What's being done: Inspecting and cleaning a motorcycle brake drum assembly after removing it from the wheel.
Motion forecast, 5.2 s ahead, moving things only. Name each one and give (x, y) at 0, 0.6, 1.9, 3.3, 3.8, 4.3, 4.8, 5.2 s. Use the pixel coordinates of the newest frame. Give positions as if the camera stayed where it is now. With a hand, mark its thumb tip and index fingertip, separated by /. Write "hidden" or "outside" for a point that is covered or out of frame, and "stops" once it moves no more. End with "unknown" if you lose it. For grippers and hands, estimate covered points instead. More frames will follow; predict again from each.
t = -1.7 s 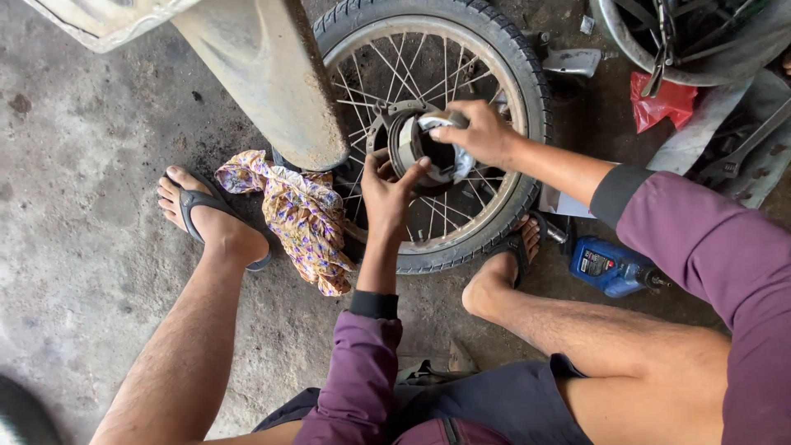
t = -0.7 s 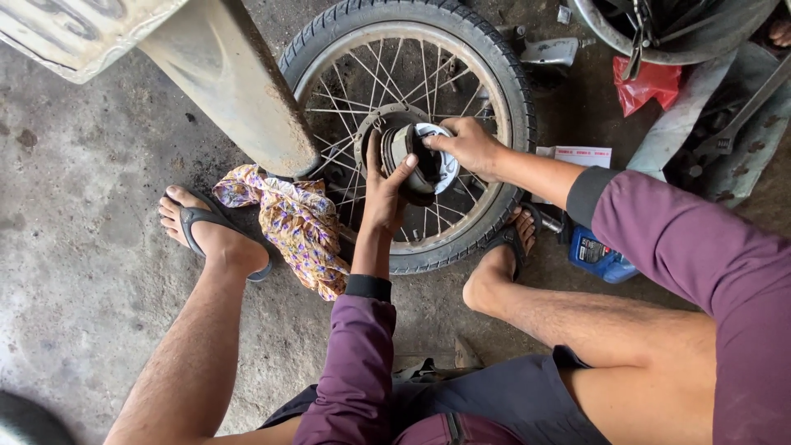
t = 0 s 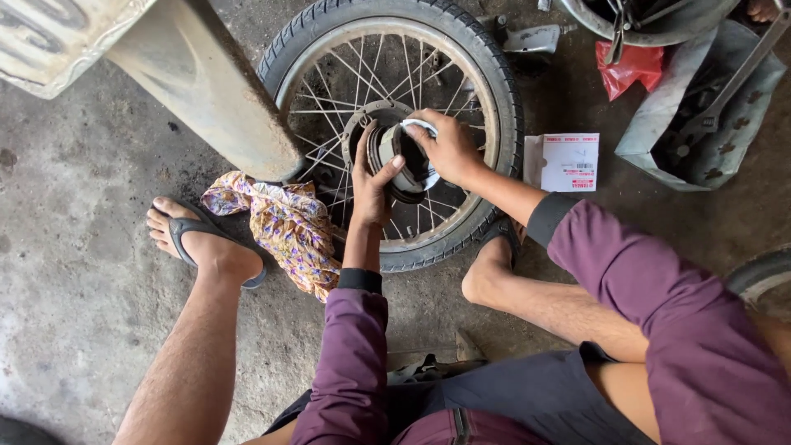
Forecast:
round metal brake plate with brake shoes: (403, 158) (407, 161) (396, 181) (386, 183) (386, 182) (391, 176) (388, 189) (386, 188)
left hand: (402, 156)/(370, 119) (407, 161)/(365, 125) (392, 189)/(358, 161) (374, 175)/(354, 147) (376, 174)/(355, 144) (381, 165)/(357, 136) (380, 183)/(364, 178) (380, 195)/(363, 191)
right hand: (404, 126)/(402, 118) (411, 131)/(410, 120) (407, 169)/(410, 157) (391, 159)/(399, 147) (386, 155)/(395, 139) (391, 150)/(400, 134) (395, 172)/(402, 163) (387, 190)/(400, 178)

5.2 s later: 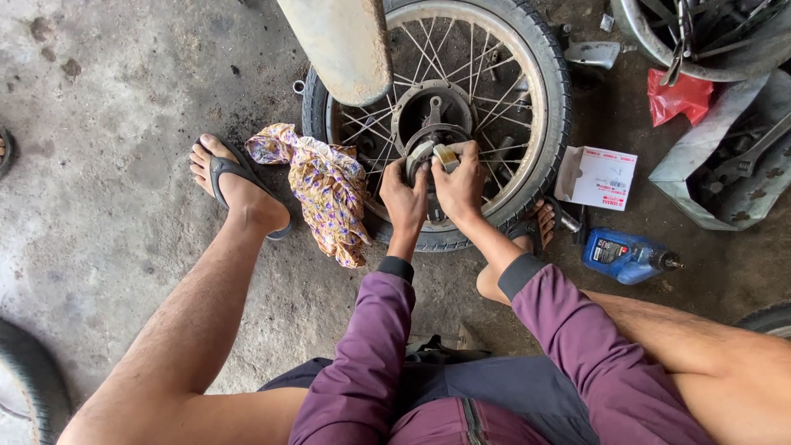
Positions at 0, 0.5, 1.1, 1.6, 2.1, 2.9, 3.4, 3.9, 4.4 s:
round metal brake plate with brake shoes: (434, 158) (437, 151) (463, 152) (462, 131) (461, 132) (459, 146) (468, 140) stops
left hand: (426, 164)/(411, 158) (430, 155)/(407, 153) (455, 157)/(439, 125) (467, 130)/(434, 89) (466, 127)/(432, 94) (457, 177)/(436, 96) (465, 159)/(441, 93) (463, 153)/(436, 95) (474, 152)/(444, 94)
right hand: (435, 160)/(450, 150) (443, 150)/(457, 142) (472, 135)/(472, 122) (479, 107)/(476, 97) (477, 113)/(474, 104) (470, 131)/(468, 112) (474, 111)/(476, 102) (476, 102)/(473, 104) (471, 107)/(480, 108)

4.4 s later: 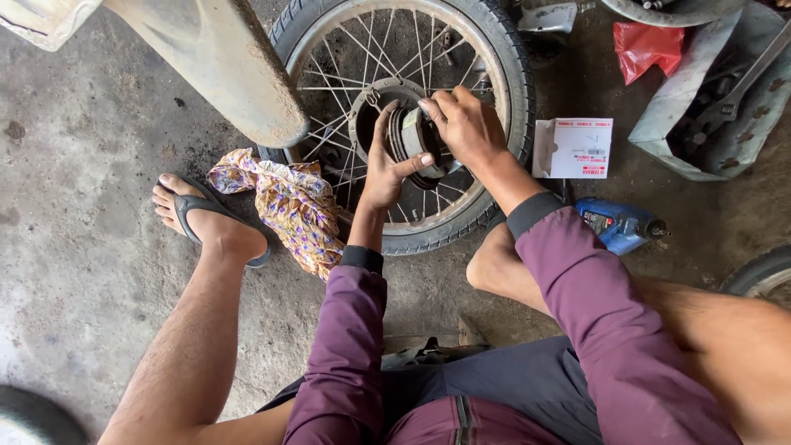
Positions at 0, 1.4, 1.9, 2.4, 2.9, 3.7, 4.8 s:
left hand: (429, 159)/(390, 100) (408, 169)/(387, 110) (409, 165)/(388, 107) (401, 156)/(394, 121) (403, 158)/(393, 129) (401, 167)/(393, 138) (414, 152)/(397, 105)
right hand: (423, 106)/(433, 105) (417, 116)/(413, 103) (426, 140)/(411, 104) (425, 137)/(406, 100) (419, 136)/(416, 103) (424, 137)/(411, 101) (441, 136)/(425, 92)

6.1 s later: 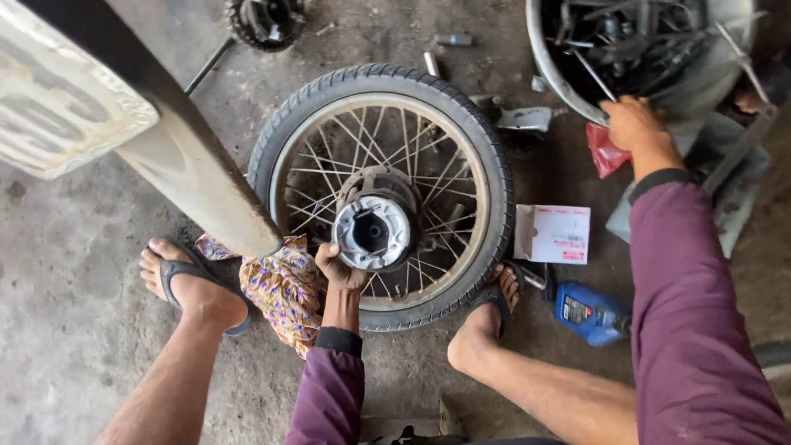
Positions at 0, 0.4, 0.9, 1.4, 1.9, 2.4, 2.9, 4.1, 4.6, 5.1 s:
round metal brake plate with brake shoes: (373, 231) (374, 213) (378, 233) (374, 234) (361, 229) (366, 226) (365, 230) (343, 263) (355, 251) (377, 265)
metal T-handle socket wrench: (612, 99) (622, 96) (694, 72) (572, 261) (474, 293) (467, 298) (470, 320) (454, 327) (465, 282) (452, 285)
left hand: (339, 243)/(355, 211) (338, 223)/(353, 196) (336, 214)/(367, 201) (329, 229)/(349, 210) (328, 251)/(337, 210) (340, 257)/(332, 205) (334, 261)/(329, 209) (311, 298)/(302, 210) (322, 289)/(318, 199) (343, 304)/(346, 207)
right hand: (623, 121)/(599, 106) (622, 108)/(640, 113) (560, 194)/(556, 200) (533, 247)/(543, 275) (476, 317)/(454, 290) (475, 314)/(449, 301) (480, 322)/(449, 307) (458, 332)/(422, 320) (474, 306)/(449, 290) (471, 307)/(449, 295)

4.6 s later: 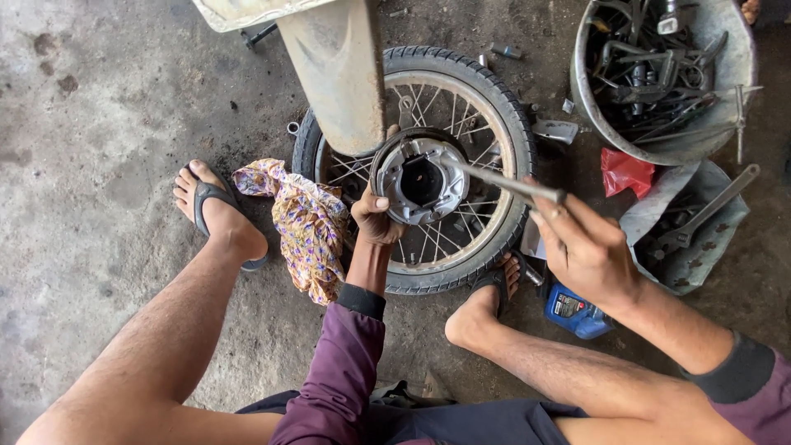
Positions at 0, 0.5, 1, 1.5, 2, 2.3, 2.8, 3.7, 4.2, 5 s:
round metal brake plate with brake shoes: (420, 177) (441, 188) (440, 206) (437, 219) (434, 227) (438, 226) (435, 229) (462, 220) (491, 278) (479, 273)
metal T-handle socket wrench: (529, 198) (515, 201) (533, 181) (552, 160) (531, 189) (557, 165) (520, 208) (548, 209) stops
left hand: (387, 201)/(396, 127) (408, 213)/(422, 136) (405, 233)/(432, 148) (397, 238)/(445, 169) (394, 248)/(445, 186) (396, 245)/(444, 181) (394, 247)/(443, 184) (425, 206)/(470, 184) (476, 253)/(518, 235) (467, 245)/(509, 224)
right hand: (535, 214)/(521, 194) (533, 215)/(517, 201) (543, 198)/(529, 173) (571, 193)/(566, 157) (563, 209)/(550, 178) (576, 199)/(564, 171) (558, 219)/(532, 196) (547, 169)/(514, 188) (513, 178)/(483, 196) (522, 212)/(490, 223)

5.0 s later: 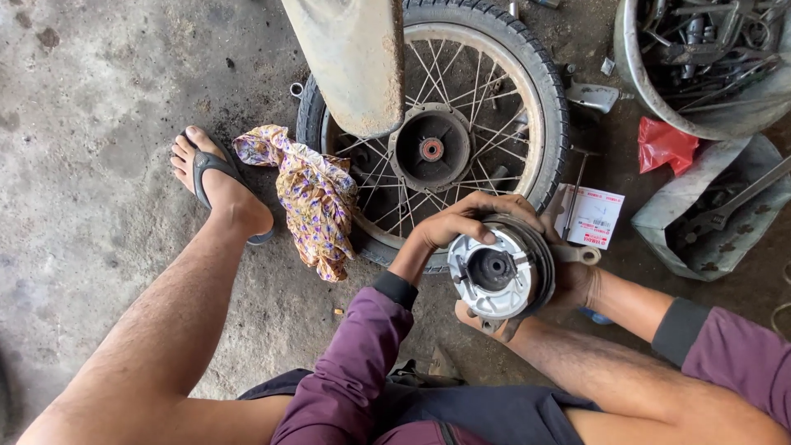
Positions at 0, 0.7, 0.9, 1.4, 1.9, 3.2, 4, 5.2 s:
round metal brake plate with brake shoes: (499, 267) (532, 248) (536, 240) (491, 174) (448, 143) (413, 153) (429, 153) (451, 140)
left hand: (493, 247)/(542, 223) (505, 170)/(463, 139) (485, 176)/(495, 160) (468, 202)/(474, 194) (305, 150)/(305, 138) (383, 170)/(384, 173) (423, 216)/(420, 227) (465, 200)/(459, 206)
right hand: (550, 196)/(512, 205) (578, 220)/(529, 229) (591, 213)/(531, 223) (501, 177)/(480, 149) (426, 175)/(464, 101) (400, 184)/(429, 142) (455, 155)/(478, 135) (410, 182)/(455, 85)

